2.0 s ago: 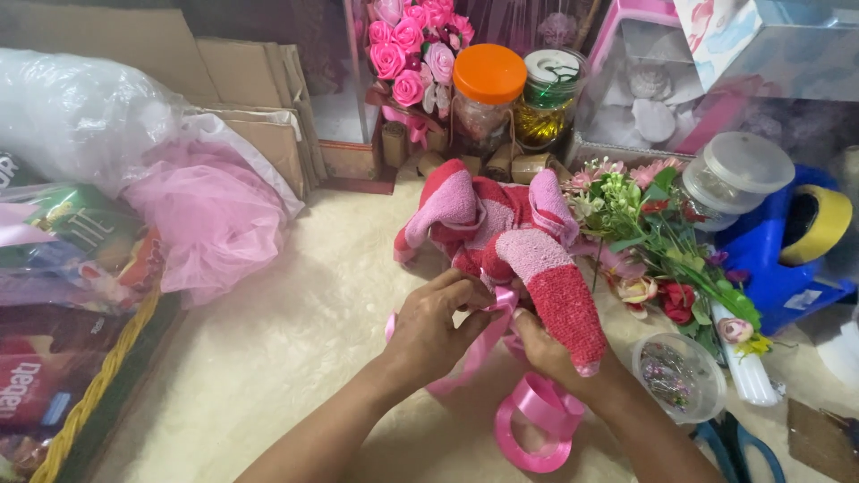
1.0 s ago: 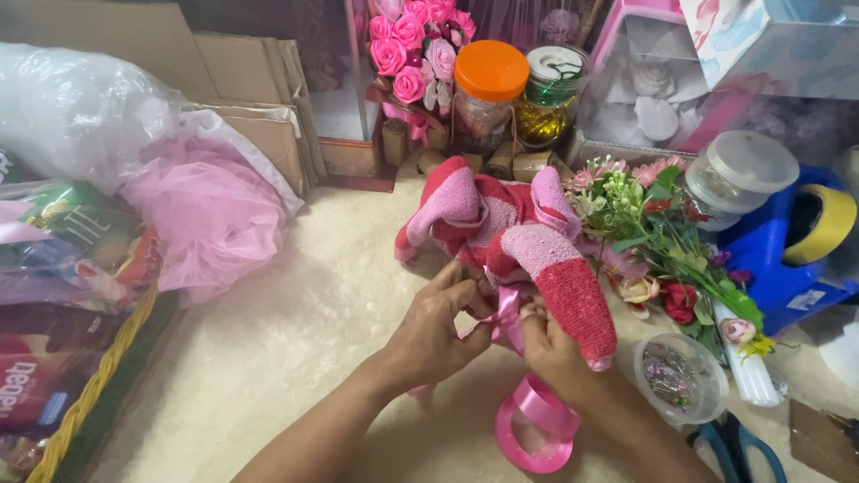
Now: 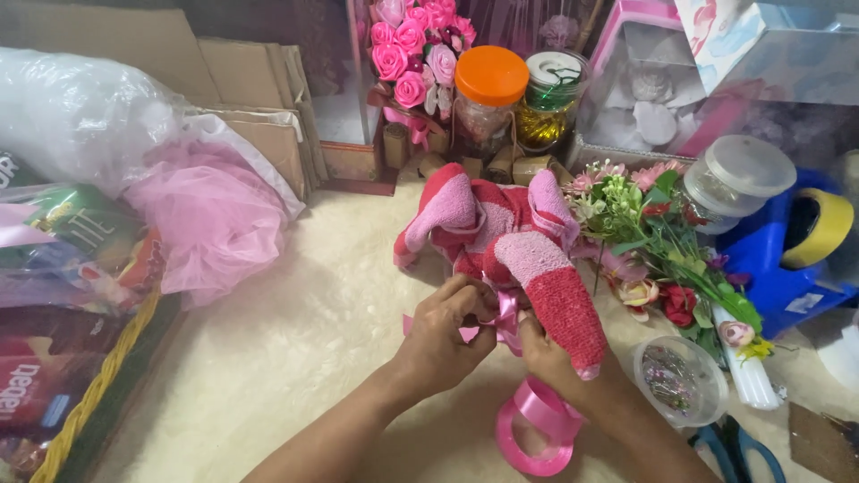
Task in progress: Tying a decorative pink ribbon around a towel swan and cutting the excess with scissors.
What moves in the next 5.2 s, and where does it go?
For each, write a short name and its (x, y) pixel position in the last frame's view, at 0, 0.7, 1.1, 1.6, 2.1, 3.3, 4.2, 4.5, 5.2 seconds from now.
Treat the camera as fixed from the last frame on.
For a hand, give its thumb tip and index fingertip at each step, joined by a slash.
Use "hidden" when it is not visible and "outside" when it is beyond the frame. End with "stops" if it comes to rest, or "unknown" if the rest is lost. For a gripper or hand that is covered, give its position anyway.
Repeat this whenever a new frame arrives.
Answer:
pink satin ribbon: (505, 319) (503, 303) (482, 294) (481, 295) (487, 293) (481, 297) (577, 385) (499, 298) (497, 299)
left hand: (482, 325)/(480, 324) (485, 308)/(483, 308) (458, 284)/(449, 286) (465, 283)/(455, 290) (487, 308)/(495, 299) (444, 321)/(444, 322) (520, 302)/(507, 291) (483, 293)/(467, 273) (479, 290)/(471, 291)
right hand: (528, 321)/(551, 349) (533, 298)/(547, 260) (551, 321)/(560, 284) (557, 332)/(565, 308) (551, 353)/(567, 298) (540, 363)/(515, 308) (645, 381)/(621, 368) (765, 414)/(691, 423) (555, 320)/(560, 324)

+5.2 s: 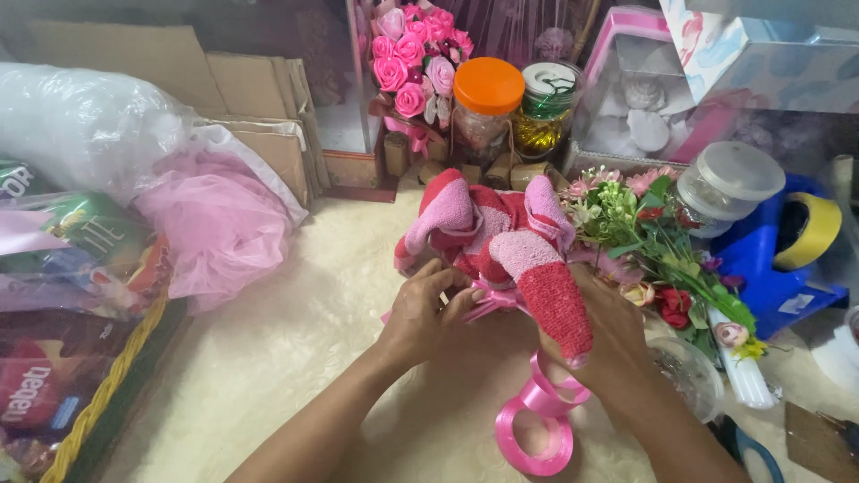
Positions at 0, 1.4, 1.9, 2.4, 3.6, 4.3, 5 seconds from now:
left hand: (477, 292)/(469, 292) (459, 298)/(461, 289) (466, 302)/(469, 294) (473, 302)/(468, 295) (471, 305)/(458, 299) (460, 304)/(452, 297) (472, 300)/(456, 299)
right hand: (550, 320)/(556, 324) (533, 347)/(545, 300) (526, 344)/(537, 308) (532, 340)/(533, 291) (543, 288)/(550, 320) (547, 300)/(548, 325) (543, 318)/(538, 305)

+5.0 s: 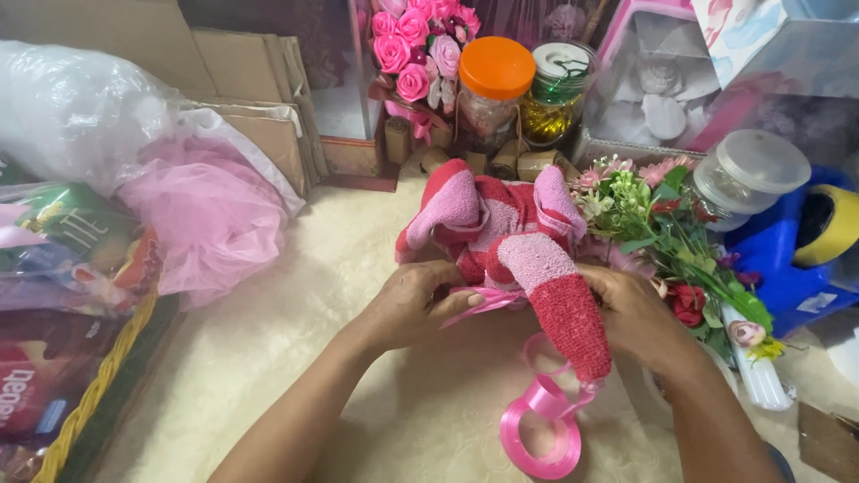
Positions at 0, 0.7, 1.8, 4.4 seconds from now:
blue and black scissors: (780, 466) (780, 466) (780, 466) (481, 455)
left hand: (479, 299)/(461, 297) (471, 292)/(456, 293) (464, 293)/(457, 284) (441, 379)/(445, 413)
right hand: (554, 318)/(548, 304) (557, 301)/(542, 292) (594, 287)/(590, 251) outside/(470, 482)

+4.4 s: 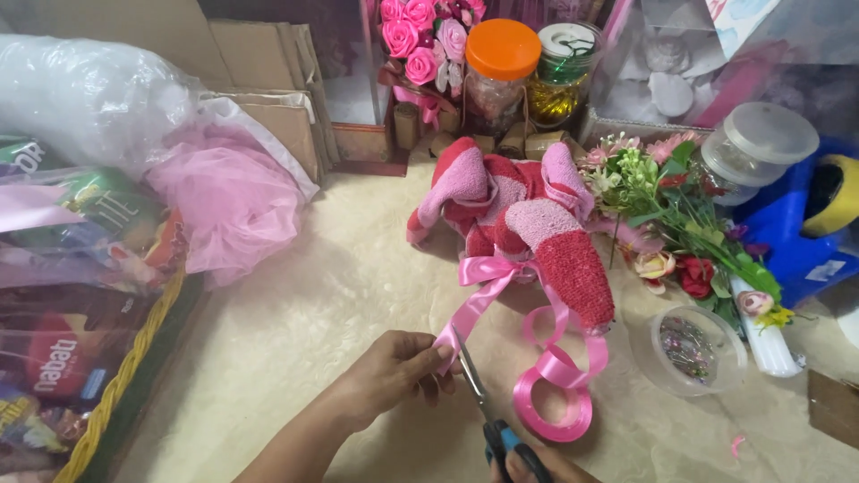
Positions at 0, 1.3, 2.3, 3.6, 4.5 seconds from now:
blue and black scissors: (491, 420) (481, 403) (526, 366) (523, 363) (560, 380)
left hand: (451, 345)/(456, 377) (453, 347)/(448, 383) (445, 342)/(451, 357) (449, 342)/(460, 357) (455, 334)/(459, 340)
right hand: (510, 457)/(481, 448) (487, 433)/(488, 468) (534, 409)/(544, 386) (526, 407)/(552, 372) (587, 432)/(604, 396)

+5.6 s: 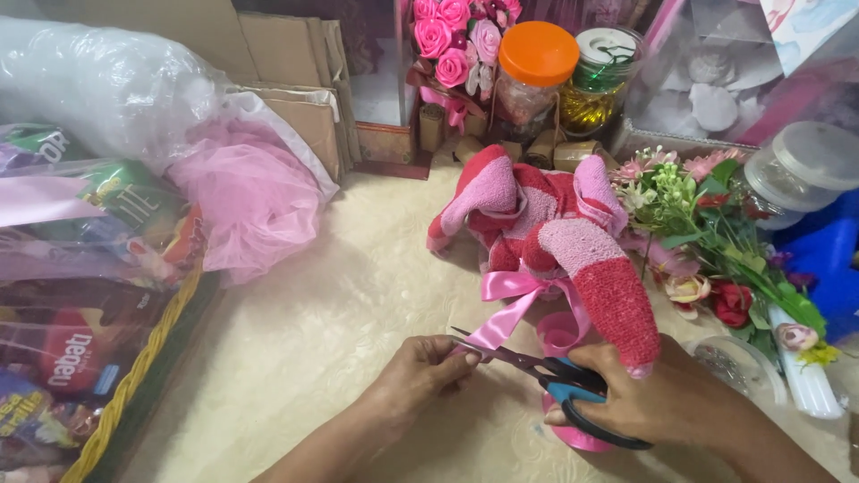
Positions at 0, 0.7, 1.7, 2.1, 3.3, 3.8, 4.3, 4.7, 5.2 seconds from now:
pink satin ribbon: (519, 295) (521, 294) (524, 296) (527, 295) (540, 296) (578, 336) (574, 343) stops
blue and black scissors: (548, 373) (544, 378) (527, 376) (527, 377) (700, 448) (724, 425) (691, 427) (687, 448) (672, 448)
left hand: (477, 357)/(480, 368) (474, 359)/(485, 366) (476, 367)/(489, 370) (484, 368)/(499, 366) (534, 387)/(529, 367) (587, 381)/(591, 384) (592, 396)/(597, 403) (595, 386)/(605, 391) (592, 388)/(599, 406)
right hand: (556, 409)/(568, 385) (557, 410)/(565, 391) (528, 425)/(553, 402) (526, 427)/(558, 402) outside/(711, 437) (726, 475)/(723, 466) (679, 473)/(710, 421) outside outside/(698, 477)

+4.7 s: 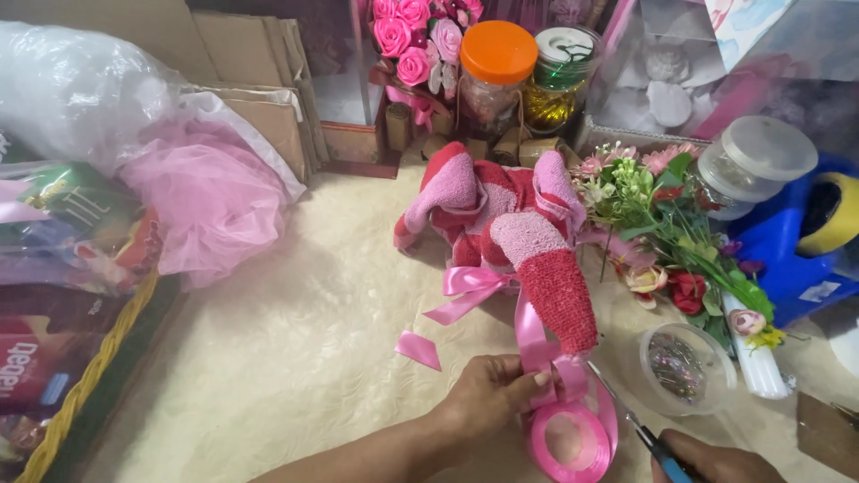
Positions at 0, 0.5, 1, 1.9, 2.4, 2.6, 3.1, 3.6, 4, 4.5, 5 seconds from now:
blue and black scissors: (644, 433) (631, 434) (644, 412) (634, 403) (628, 398) (626, 397) (626, 404) (610, 420) (608, 420) (603, 413) (604, 414)
left hand: (552, 376)/(563, 380) (549, 377)/(556, 395) (528, 375)/(535, 388) (546, 378)/(556, 389) (539, 383)/(555, 392) (543, 378)/(555, 395) (544, 375)/(556, 393) (543, 378)/(549, 398) (540, 378)/(552, 391) stops
right hand: (661, 477)/(657, 480) outside/(656, 461) (679, 471)/(672, 410) (677, 442)/(666, 420) (638, 443)/(658, 416) (639, 441)/(659, 417) (651, 446)/(660, 425) (636, 470)/(631, 431) (628, 469)/(631, 434) (613, 462)/(626, 426) (624, 462)/(634, 434)

